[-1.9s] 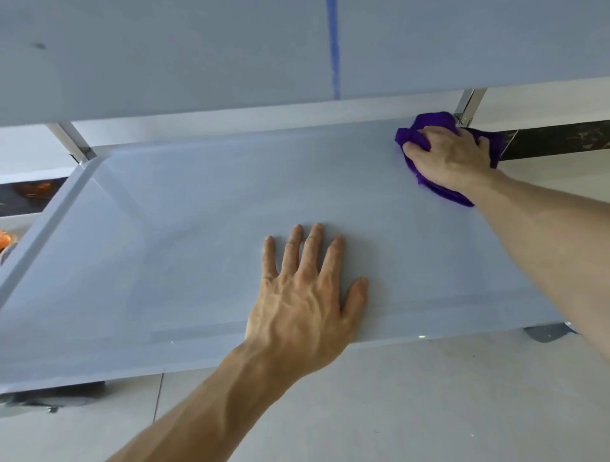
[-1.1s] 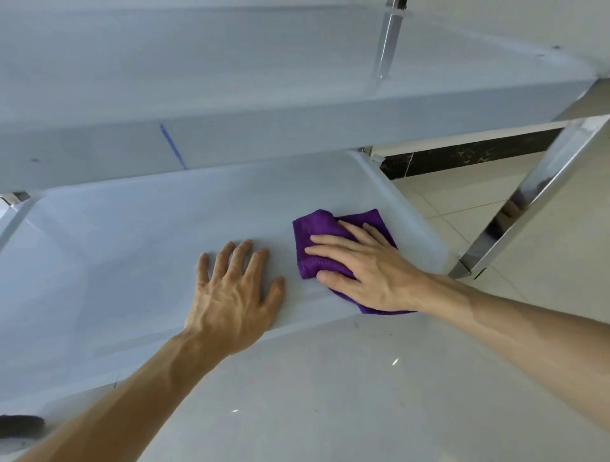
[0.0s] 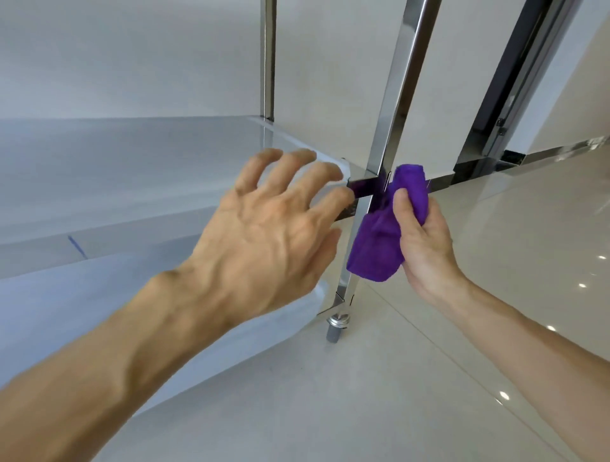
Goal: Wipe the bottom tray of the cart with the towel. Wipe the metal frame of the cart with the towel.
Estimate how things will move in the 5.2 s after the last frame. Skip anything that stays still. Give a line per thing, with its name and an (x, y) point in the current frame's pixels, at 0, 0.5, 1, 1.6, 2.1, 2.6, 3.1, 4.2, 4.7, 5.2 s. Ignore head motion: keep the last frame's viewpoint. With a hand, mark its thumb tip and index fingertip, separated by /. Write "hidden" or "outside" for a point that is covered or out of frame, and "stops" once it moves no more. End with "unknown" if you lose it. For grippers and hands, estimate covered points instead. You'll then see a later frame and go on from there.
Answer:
purple towel: (386, 224) (351, 230) (338, 235) (332, 281) (344, 304) (352, 330) (372, 385) hidden hidden hidden
three-tier metal cart: (152, 186) (177, 180) (176, 182) (143, 176) (127, 188) (134, 176) (29, 200) hidden hidden hidden
left hand: (324, 226)/(329, 196) (294, 225)/(296, 174) (282, 213)/(285, 169) (267, 218)/(267, 173) (382, 112)/(353, 64) (436, 1)/outside outside unknown
right hand: (398, 190)/(395, 195) (338, 218)/(360, 206) (330, 217)/(347, 209) (316, 268)/(323, 251) (325, 284)/(330, 264) (327, 302)/(339, 287) (342, 358)/(333, 329) unknown

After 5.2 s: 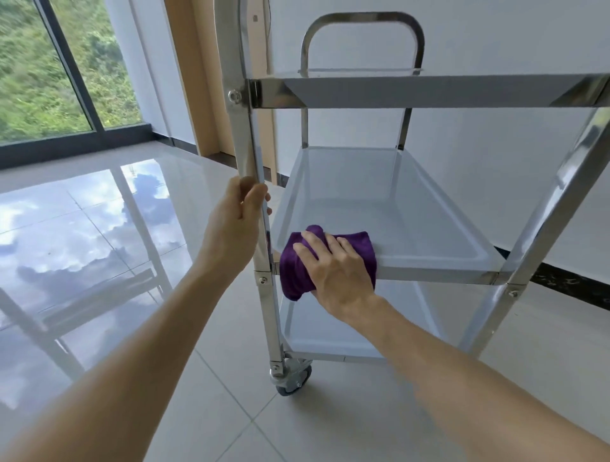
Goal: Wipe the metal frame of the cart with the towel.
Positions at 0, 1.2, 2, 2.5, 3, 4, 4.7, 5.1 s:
purple towel: (313, 259) (380, 267) (310, 98) (444, 97) (352, 94) outside (548, 207) (580, 163)
three-tier metal cart: (367, 210) (378, 197) (387, 202) (379, 196) (377, 205) (404, 201) (402, 207) (405, 213)
left hand: (259, 185)/(265, 190) (250, 159)/(241, 141) (217, 30)/(230, 56) (213, 29)/(222, 53) (210, 29)/(216, 55) (511, 122)/(529, 45) (468, 144)/(508, 67) (465, 147)/(507, 69)
right hand: (318, 285)/(301, 242) (385, 274)/(367, 232) (303, 146)/(284, 72) (458, 109)/(437, 58) (369, 100)/(330, 59) outside (527, 191)/(586, 151) (566, 129)/outside

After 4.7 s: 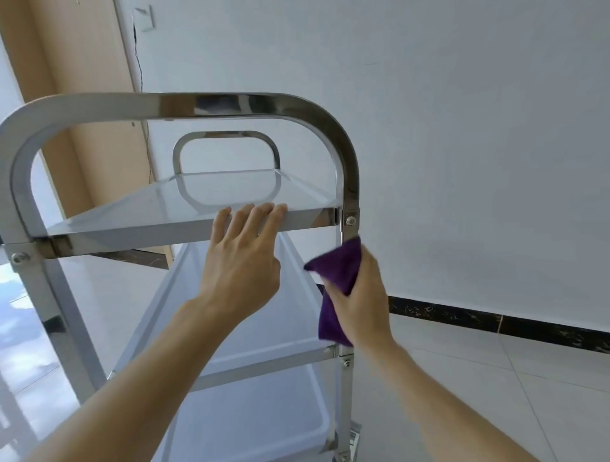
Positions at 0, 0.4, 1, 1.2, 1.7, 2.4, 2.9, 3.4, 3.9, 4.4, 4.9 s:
purple towel: (337, 284) (341, 255) (340, 345) (339, 351) (340, 385) (341, 431) outside outside outside outside outside
three-tier metal cart: (238, 305) (241, 307) (236, 310) (229, 301) (237, 305) (235, 318) (225, 331) (223, 334) (225, 336) (225, 336) (209, 347)
left hand: (268, 254)/(278, 204) (268, 256)/(278, 206) (277, 256)/(275, 204) (280, 311)/(289, 268) (266, 394)/(272, 350) (260, 403)/(261, 370) (250, 444)/(257, 399) (249, 456)/(253, 404) outside outside outside
right hand: (322, 275)/(347, 244) (326, 235)/(346, 225) (322, 343)/(340, 315) (321, 348)/(341, 318) (332, 374)/(337, 362) (329, 421)/(331, 400) (327, 443)/(342, 427) outside outside outside outside

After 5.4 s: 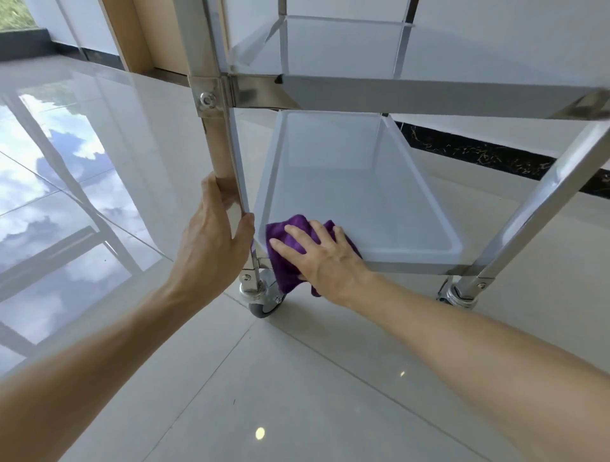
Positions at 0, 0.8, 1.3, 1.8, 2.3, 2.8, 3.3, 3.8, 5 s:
purple towel: (299, 252) (410, 265) (440, 219) (521, 265) (420, 272) (241, 292) (109, 350) (138, 302) (155, 299)
three-tier metal cart: (367, 67) (374, 56) outside (370, 10) outside outside (131, 53) (131, 73) (249, 84)
left hand: (253, 212)/(237, 189) (239, 208)/(220, 188) (285, 64)/outside outside outside unknown
right hand: (309, 274)/(276, 233) (438, 287)/(398, 251) (457, 242)/(434, 200) (526, 290)/(519, 244) (442, 292)/(407, 259) (274, 309)/(219, 278) (133, 376)/(72, 337) (204, 325)/(151, 299) (187, 317)/(128, 286)

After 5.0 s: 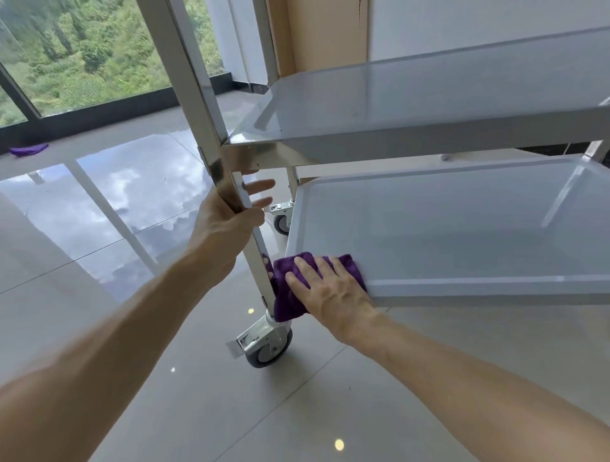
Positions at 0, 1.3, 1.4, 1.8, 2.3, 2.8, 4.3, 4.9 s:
purple towel: (307, 281) (479, 281) (493, 283) (481, 285) (479, 301) (485, 290) outside outside
three-tier metal cart: (419, 110) (469, 100) (467, 101) (452, 98) (465, 99) (489, 97) (581, 74) (588, 76)
left hand: (256, 223)/(259, 181) (369, 290)/(363, 277) (397, 294)/(394, 273) (392, 306)/(409, 276) (344, 293)/(355, 269) (450, 310)/(442, 289) outside outside
right hand: (327, 301)/(292, 266) (521, 319)/(476, 273) (542, 320)/(495, 276) (532, 339)/(484, 279) (510, 308)/(472, 282) (500, 324)/(473, 266) outside outside

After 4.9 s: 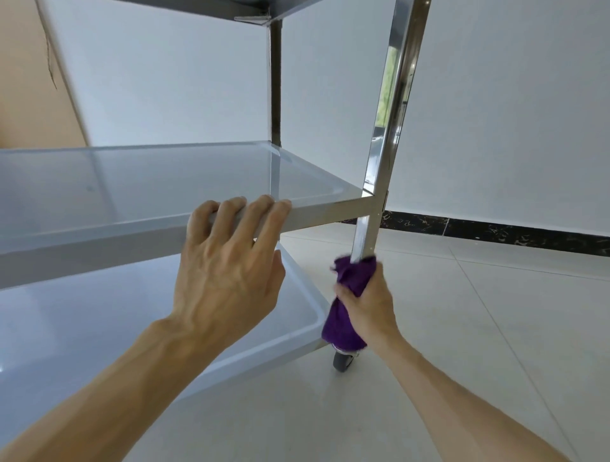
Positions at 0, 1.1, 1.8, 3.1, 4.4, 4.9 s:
purple towel: (349, 300) (325, 221) (256, 213) (329, 210) (206, 216) (278, 206)
three-tier metal cart: (152, 191) (95, 192) (52, 195) (137, 186) (213, 178) (252, 172)
left hand: (267, 247)/(273, 201) (166, 255)/(168, 187) (85, 253)/(97, 210) (43, 278)/(64, 211) (59, 274)/(74, 217) outside
right hand: (336, 286)/(352, 265) (325, 239)/(301, 187) (261, 231)/(229, 189) (330, 238)/(304, 191) (204, 232)/(170, 199) (283, 227)/(250, 185)

